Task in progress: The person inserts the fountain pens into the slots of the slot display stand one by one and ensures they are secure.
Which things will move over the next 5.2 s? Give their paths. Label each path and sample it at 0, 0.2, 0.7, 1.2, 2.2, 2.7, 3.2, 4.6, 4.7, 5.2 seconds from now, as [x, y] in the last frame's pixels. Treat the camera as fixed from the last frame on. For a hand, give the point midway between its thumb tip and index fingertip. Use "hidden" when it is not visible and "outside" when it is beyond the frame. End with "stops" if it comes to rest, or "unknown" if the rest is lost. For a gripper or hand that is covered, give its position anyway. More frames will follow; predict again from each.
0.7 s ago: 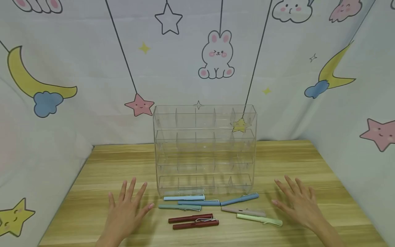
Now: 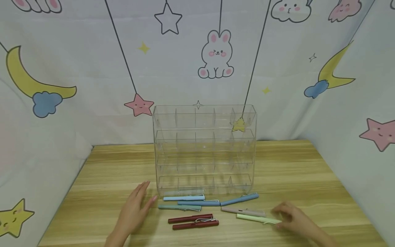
pale green fountain pen: [259, 219] [259, 219] [259, 219] [260, 221] [259, 207] [252, 194] [239, 185] [193, 162] [190, 162] [176, 162]
left hand: [151, 187] [153, 182] [155, 172] stops
right hand: [268, 217] [267, 221] [267, 221] [267, 219] [274, 205] [266, 193] [254, 184] [206, 159] [201, 159] [185, 161]

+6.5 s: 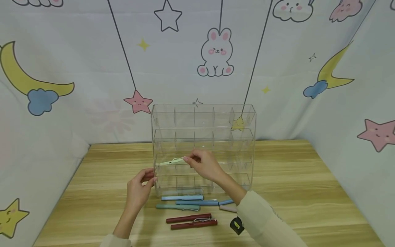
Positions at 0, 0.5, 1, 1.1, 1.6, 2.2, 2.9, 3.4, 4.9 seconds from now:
right hand: [183, 160] [182, 161] [182, 161] [183, 161] [191, 165] [207, 173] [241, 203] [248, 211] [250, 208]

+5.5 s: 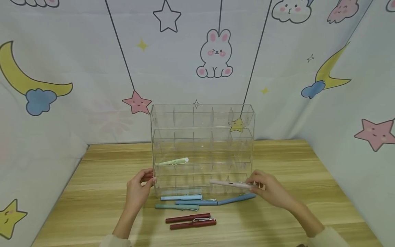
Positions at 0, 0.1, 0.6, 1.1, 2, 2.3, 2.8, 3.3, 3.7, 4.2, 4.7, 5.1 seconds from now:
pinkish-grey fountain pen: [233, 184] [230, 180] [216, 162] [207, 162] [197, 161] stops
right hand: [243, 186] [240, 182] [226, 166] [215, 163] [199, 159] [197, 160] [202, 157] [203, 160] stops

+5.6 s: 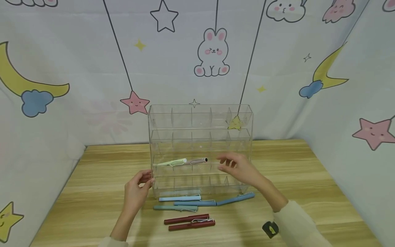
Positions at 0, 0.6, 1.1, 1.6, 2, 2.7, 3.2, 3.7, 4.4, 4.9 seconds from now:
blue fountain pen: [236, 199] [236, 199] [236, 199] [236, 199] [237, 199] [237, 200] [237, 201] [242, 198] [239, 176] [232, 163]
right hand: [213, 163] [234, 178] [246, 188] [246, 193] [245, 195] [245, 198] [247, 200] [253, 197] [251, 177] [244, 166]

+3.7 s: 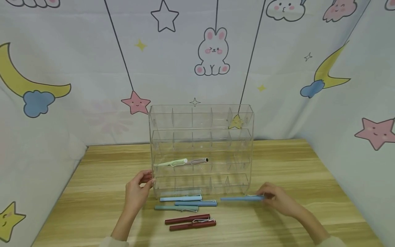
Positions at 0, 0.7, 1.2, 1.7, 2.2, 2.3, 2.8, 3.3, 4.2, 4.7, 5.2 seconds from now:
blue fountain pen: [243, 198] [239, 176] [233, 163] [228, 162] [224, 161] [223, 161] [217, 161] stops
right hand: [254, 198] [252, 177] [245, 166] [238, 164] [232, 161] [230, 160] [221, 160] [219, 159] [221, 159] stops

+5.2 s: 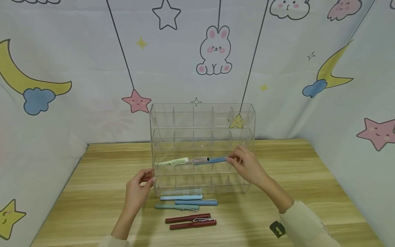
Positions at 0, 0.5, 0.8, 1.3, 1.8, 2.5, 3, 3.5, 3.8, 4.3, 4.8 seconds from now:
dark red fountain pen: [193, 224] [193, 224] [193, 224] [193, 224] [193, 224] [193, 224] [193, 224] [193, 225] [193, 226] [194, 225] [200, 220]
right hand: [223, 160] [224, 161] [224, 160] [224, 161] [226, 164] [213, 207] [207, 221] [207, 221] [208, 221] [209, 219] [212, 210]

